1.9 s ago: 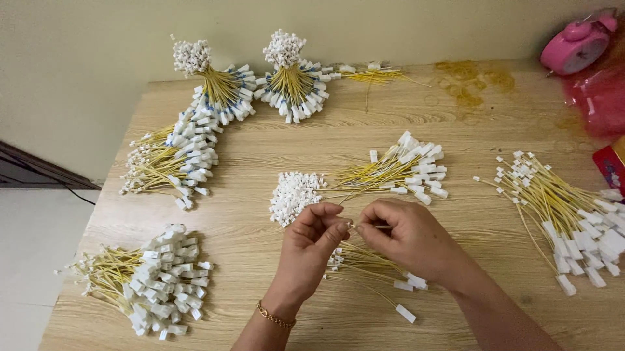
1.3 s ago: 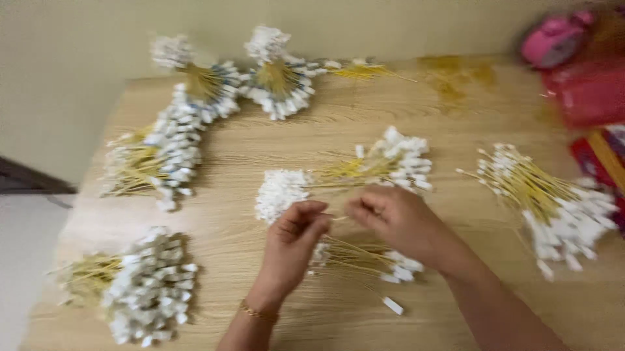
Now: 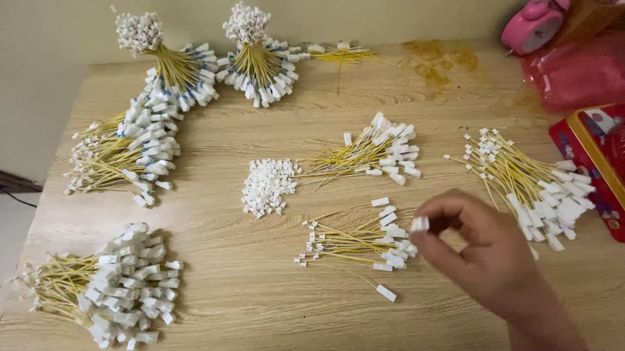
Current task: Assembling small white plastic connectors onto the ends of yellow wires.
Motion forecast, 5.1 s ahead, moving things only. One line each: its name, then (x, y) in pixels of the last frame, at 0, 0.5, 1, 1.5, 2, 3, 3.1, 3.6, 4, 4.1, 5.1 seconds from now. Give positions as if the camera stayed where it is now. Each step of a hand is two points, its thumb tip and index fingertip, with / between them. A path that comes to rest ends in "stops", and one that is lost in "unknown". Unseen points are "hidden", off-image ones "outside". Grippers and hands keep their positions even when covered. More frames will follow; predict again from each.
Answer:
bunch of yellow wires with white connectors: (357, 244) (347, 238) (458, 216) hidden hidden hidden hidden hidden hidden hidden hidden
yellow wire with white plug: (420, 225) (275, 256) (322, 244) (374, 231) (376, 228) (352, 232) (351, 231) (343, 234) (345, 228) (345, 228) (339, 235)
right hand: (413, 240)/(417, 225) (341, 282)/(333, 205) (461, 223)/(465, 228) (383, 238)/(373, 205) (417, 212)/(413, 197) (346, 239)/(346, 233) (347, 236)/(348, 232) (346, 238)/(347, 235) (345, 231)/(343, 231) (346, 231)/(344, 230) (341, 240)/(341, 238)

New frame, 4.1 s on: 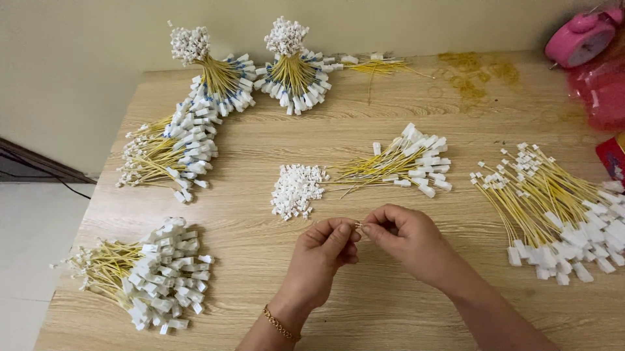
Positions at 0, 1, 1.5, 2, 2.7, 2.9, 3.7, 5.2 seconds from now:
yellow wire with white plug: (367, 226) (360, 232) (359, 235) (368, 232) (376, 236) (370, 234) (374, 236) (390, 229)
small white connector: hidden hidden hidden (336, 226) (359, 232) (356, 231) (352, 231) hidden
left hand: (345, 226)/(354, 230) (344, 233)/(349, 235) (305, 221)/(296, 216) (331, 231)/(332, 227) (349, 234)/(357, 233) (351, 234)/(358, 236) (340, 228)/(349, 224) (344, 233)/(345, 225)
right hand: (367, 229)/(366, 228) (362, 237)/(362, 235) (363, 237)/(365, 239) (368, 234)/(370, 236) (367, 238)/(371, 236) (365, 238)/(367, 237) (366, 236)/(368, 235) (383, 214)/(386, 212)

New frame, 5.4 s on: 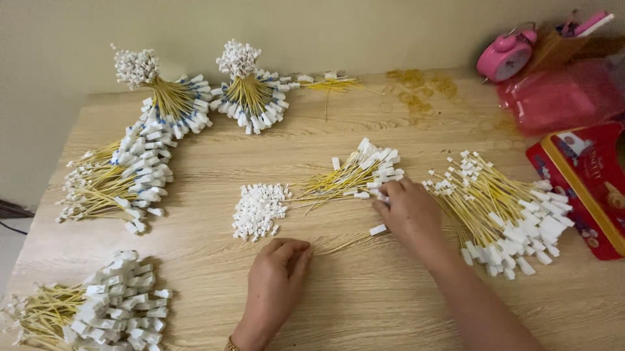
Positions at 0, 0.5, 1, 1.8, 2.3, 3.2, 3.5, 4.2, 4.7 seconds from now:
yellow wire with white plug: hidden (343, 199) (363, 233) (328, 237) (337, 242) (332, 249) (331, 257) (338, 246) (338, 246)
left hand: (308, 253)/(306, 247) (325, 252)/(323, 238) (359, 239)/(360, 229) (317, 246)/(322, 238) (320, 247)/(326, 245) (313, 251)/(317, 251) (310, 259)/(313, 261) (276, 234)/(270, 239) (279, 238)/(273, 240)
right hand: (374, 202)/(382, 192) (366, 204)/(370, 192) (378, 243)/(382, 234) (333, 240)/(334, 237) (332, 245)/(334, 243) (333, 250)/(338, 247) (333, 261)/(335, 255) (330, 249)/(334, 252) (330, 249)/(333, 251)

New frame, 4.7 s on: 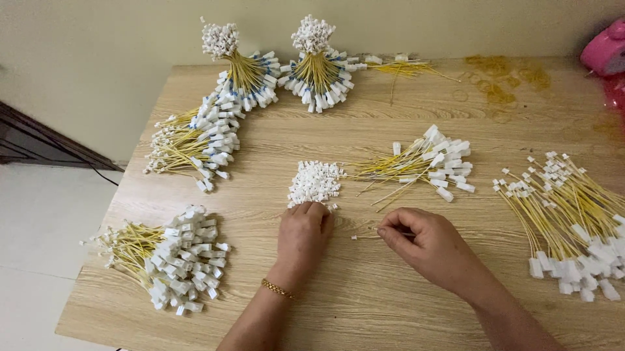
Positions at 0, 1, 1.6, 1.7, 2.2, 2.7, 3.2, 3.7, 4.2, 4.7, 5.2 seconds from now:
left hand: (329, 215)/(323, 217) (361, 232)/(370, 225) (364, 235)/(373, 227) (365, 235)/(374, 227) (367, 233)/(375, 227) (372, 235)/(379, 229) (367, 235)/(366, 220) (370, 235)/(369, 217) stops
right hand: (382, 232)/(384, 236) (387, 235)/(387, 238) (386, 238)/(388, 236) (386, 239)/(388, 238) (387, 236)/(388, 235) (387, 235)/(387, 234) (387, 237)/(391, 236) (390, 237)/(394, 236) (398, 236)/(397, 239) stops

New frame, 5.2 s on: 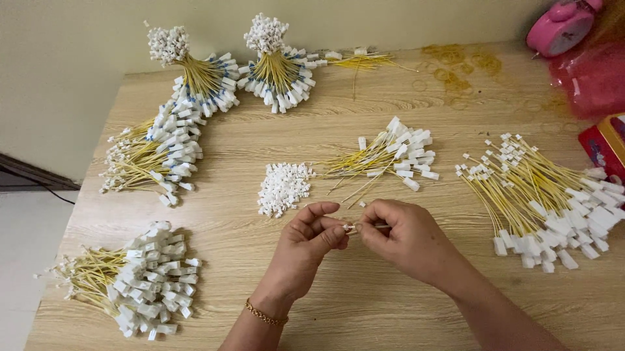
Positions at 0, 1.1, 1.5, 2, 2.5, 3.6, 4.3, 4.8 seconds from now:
yellow wire with white plug: (369, 226) (369, 229) (370, 227) (365, 230) (382, 231) hidden hidden hidden
yellow wire with white plug: hidden hidden hidden hidden (374, 161) (364, 208) (357, 216) (372, 209)
left hand: (339, 229)/(337, 209) (339, 231)/(337, 210) (342, 231)/(340, 209) (345, 234)/(345, 214) (342, 246)/(342, 234) (339, 220)/(337, 219) (339, 217)/(344, 215) (351, 207)/(354, 210)
right hand: (362, 231)/(368, 230) (358, 233)/(363, 233) (361, 232)/(364, 230) (358, 234)/(363, 232) (404, 164)/(396, 151) (378, 205)/(377, 191) (365, 221)/(366, 219) (374, 211)/(374, 209)

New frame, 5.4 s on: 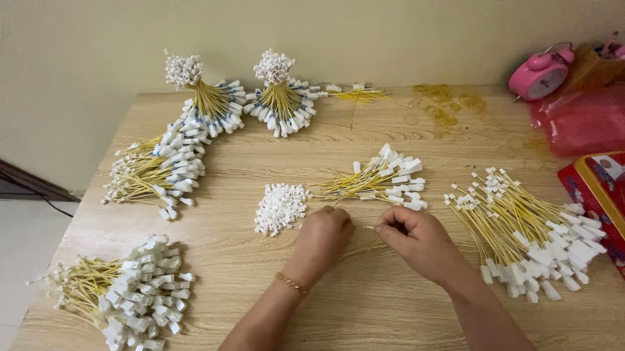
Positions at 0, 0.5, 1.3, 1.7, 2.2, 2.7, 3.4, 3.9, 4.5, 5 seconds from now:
yellow wire with white plug: (377, 228) (358, 243) (366, 247) (364, 245) (361, 243) (355, 248) (381, 259) (381, 259) (381, 259) hidden
yellow wire with white plug: hidden hidden hidden hidden hidden hidden (373, 197) (390, 199) (394, 226) (351, 240)
left hand: (351, 226)/(344, 225) (325, 242)/(334, 234) (333, 245)/(343, 238) (333, 245)/(335, 227) (334, 245)/(335, 229) (334, 247)/(334, 230) (340, 250)/(339, 242) (355, 242)/(354, 226) (368, 244)/(366, 240) (346, 243)/(346, 239)
right hand: (378, 230)/(379, 234) (355, 248)/(359, 249) (354, 251)/(359, 246) (353, 248)/(358, 246) (351, 247)/(354, 249) (349, 250)/(351, 253) (393, 208)/(401, 197) (414, 212)/(414, 197) (433, 225)/(428, 212) (357, 243)/(358, 231)

